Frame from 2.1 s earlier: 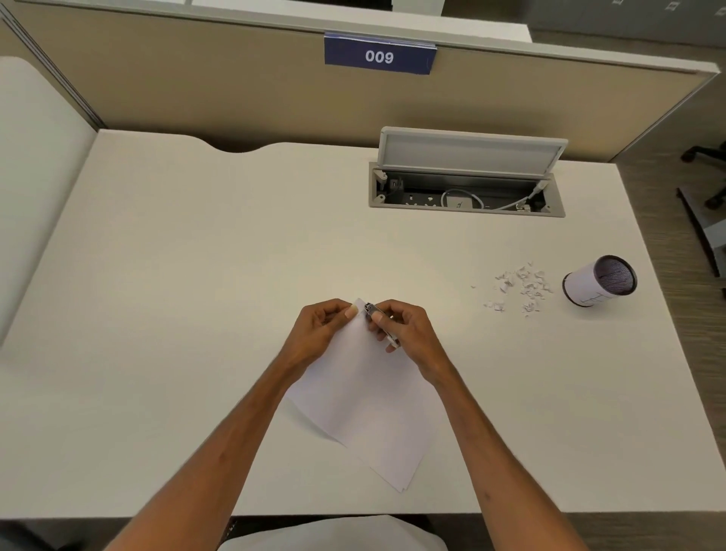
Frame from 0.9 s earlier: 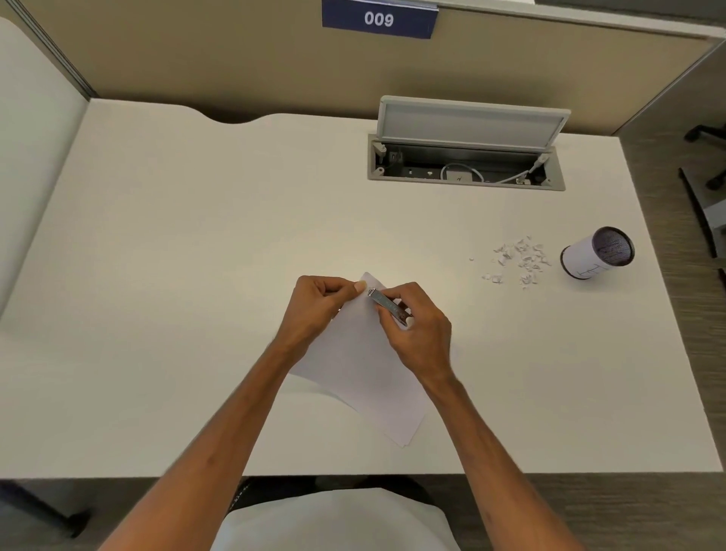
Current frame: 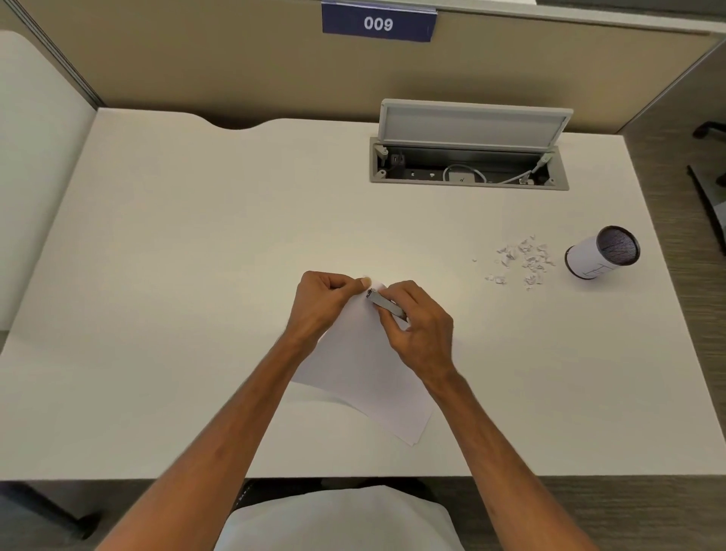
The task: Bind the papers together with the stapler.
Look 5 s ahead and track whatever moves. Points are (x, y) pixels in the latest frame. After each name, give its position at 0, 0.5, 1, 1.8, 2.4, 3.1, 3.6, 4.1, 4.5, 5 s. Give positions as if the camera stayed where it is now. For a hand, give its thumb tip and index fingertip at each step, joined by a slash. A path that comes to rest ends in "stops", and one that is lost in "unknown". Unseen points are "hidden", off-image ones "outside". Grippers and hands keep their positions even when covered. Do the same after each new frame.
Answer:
stack of printed white papers: (372, 360) (379, 360) (378, 369) (389, 358) (439, 269) (398, 335) (400, 341) (407, 345) stops
small silver stapler: (388, 306) (384, 304) (382, 314) (432, 306) (485, 271) (363, 369) (362, 351) (358, 327) (353, 324) (353, 320)
left hand: (367, 277)/(366, 296) (370, 280)/(369, 299) (368, 290)/(363, 309) (370, 284)/(370, 303) (377, 211)/(362, 209) (325, 319)/(330, 313) (327, 315)/(326, 312) (332, 313)/(331, 305) (330, 304)/(333, 308) (331, 300)/(336, 306)
right hand: (384, 300)/(384, 290) (393, 300)/(389, 288) (398, 310)/(381, 304) (410, 308)/(413, 299) (489, 260)/(484, 268) (371, 377)/(368, 374) (353, 356)/(354, 349) (354, 335)/(359, 329) (351, 330)/(359, 329) (352, 326)/(359, 325)

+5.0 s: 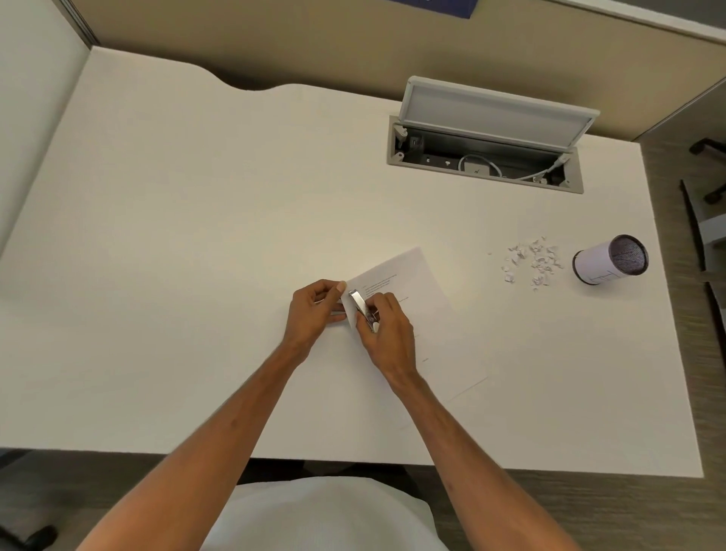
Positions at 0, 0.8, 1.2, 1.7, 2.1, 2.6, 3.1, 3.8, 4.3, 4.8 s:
small silver stapler: (363, 307) (365, 304) (367, 307) (368, 301) (367, 301) (367, 303) (380, 296) (410, 206) stops
right hand: (362, 312)/(369, 313) (359, 309)/(368, 306) (364, 310)/(371, 309) (365, 305)/(372, 303) (363, 301)/(367, 302) (367, 304)/(373, 305) (379, 301)/(383, 295) (415, 209)/(411, 204) (423, 200)/(421, 192) (360, 290)/(353, 288)

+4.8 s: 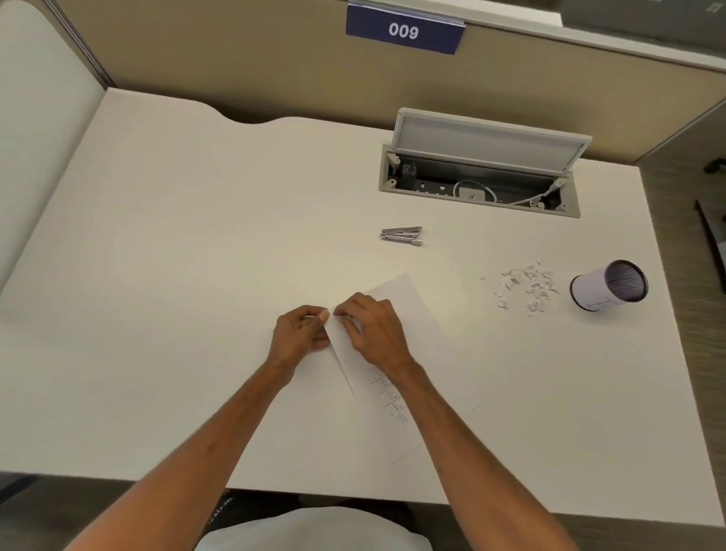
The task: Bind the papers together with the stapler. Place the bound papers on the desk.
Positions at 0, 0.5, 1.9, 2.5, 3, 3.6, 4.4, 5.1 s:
stack of printed white papers: (403, 358) (393, 380) (396, 378) (394, 378) (392, 369) (389, 347) (394, 292) (398, 299)
left hand: (328, 312)/(330, 317) (340, 311)/(342, 314) (337, 310)/(338, 309) (337, 322)/(338, 313) (336, 311)/(334, 301) (330, 291)/(334, 282) (353, 278)/(361, 271) (363, 287)/(373, 283)
right hand: (346, 316)/(339, 313) (353, 310)/(353, 312) (527, 306)/(520, 306) (514, 310)/(508, 306) (429, 321)/(434, 313) (423, 323)/(419, 312) (442, 306)/(442, 291) (432, 314)/(429, 307)

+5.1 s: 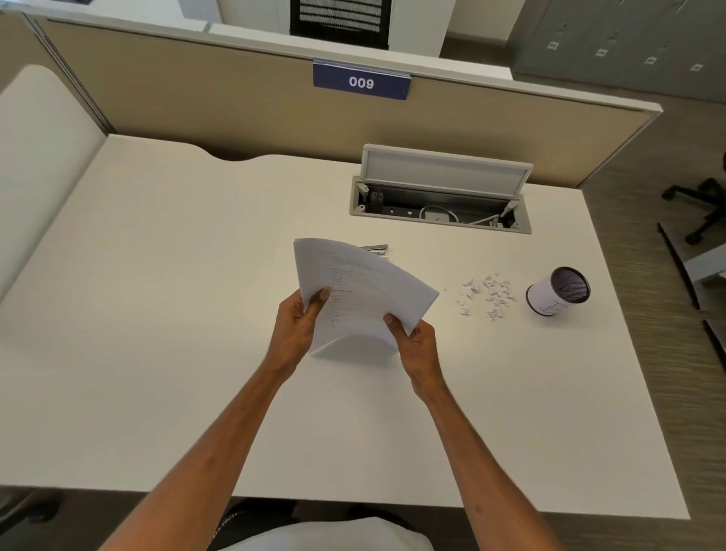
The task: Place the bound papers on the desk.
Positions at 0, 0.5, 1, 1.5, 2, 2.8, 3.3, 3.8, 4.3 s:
stack of printed white papers: (358, 301) (352, 351) (346, 363) (341, 364) (340, 365) (345, 372) (341, 383) (340, 374) (343, 364)
small silver stapler: (375, 250) (375, 250) (375, 250) (367, 250) (370, 253) (367, 283) (374, 290) (381, 269) (371, 267)
left hand: (325, 290)/(335, 287) (321, 303)/(326, 301) (319, 320)/(324, 320) (318, 320)/(323, 321) (319, 319)/(324, 320) (330, 323)/(334, 326) (329, 332)/(332, 336) (332, 327)/(339, 326) (335, 318)/(343, 315)
right hand: (390, 315)/(388, 309) (380, 357)/(377, 347) (394, 335)/(399, 344) (384, 268)/(376, 243) (376, 268)/(379, 264) (373, 284)/(350, 292) (371, 299)/(357, 300) (362, 288)/(365, 270) (353, 285)/(356, 270)

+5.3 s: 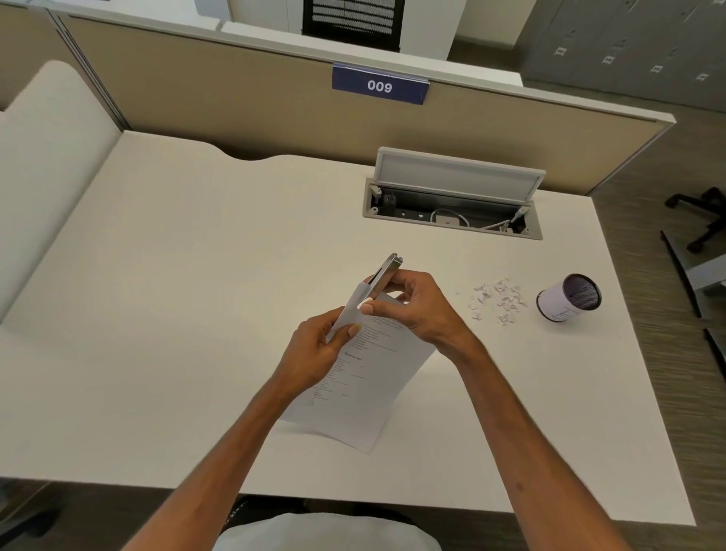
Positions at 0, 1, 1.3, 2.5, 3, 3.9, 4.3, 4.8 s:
stack of printed white papers: (361, 366) (362, 362) (357, 358) (336, 358) (351, 359) (381, 327) (376, 322) (384, 326)
small silver stapler: (382, 278) (383, 265) (405, 242) (377, 254) stops
left hand: (357, 321)/(362, 316) (353, 315)/(359, 312) (344, 313)/(351, 314) (318, 315)/(323, 317) (332, 300)/(341, 296) (308, 271)/(306, 261) (301, 276)/(315, 275) (298, 281)/(287, 270)
right hand: (365, 296)/(366, 283) (369, 285)/(370, 272) (387, 262)/(394, 255) (396, 257)/(398, 238) (328, 295)/(338, 293) (420, 277)/(406, 281) (429, 275)/(414, 275) (428, 271)/(415, 271)

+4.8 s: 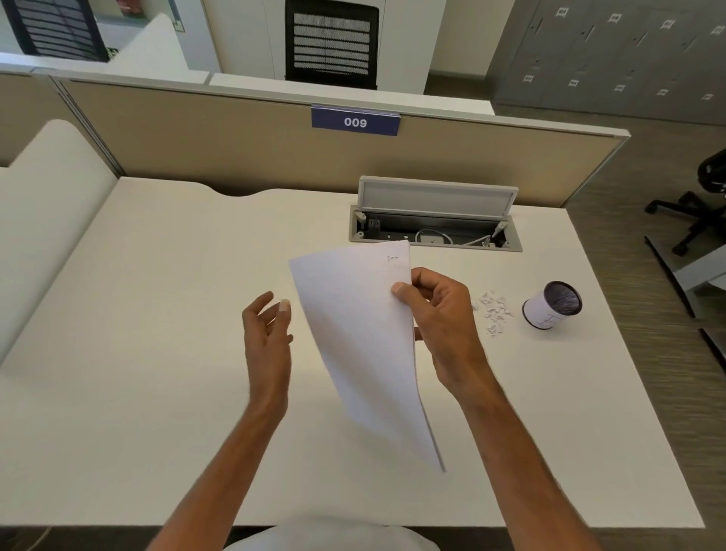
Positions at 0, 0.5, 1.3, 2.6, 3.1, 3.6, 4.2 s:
stack of printed white papers: (365, 341) (371, 356) (341, 350) (302, 237) stops
left hand: (284, 304)/(275, 295) (392, 365)/(351, 302) (308, 343)/(307, 321) (265, 230)/(265, 230) (266, 230)/(261, 229) (254, 236)/(258, 231) (290, 286)/(301, 280)
right hand: (402, 285)/(391, 286) (362, 282)/(365, 283) (388, 335)/(381, 339) (336, 236)/(337, 232) (340, 239)/(340, 237) (338, 238)/(343, 238) (336, 302)/(334, 300)

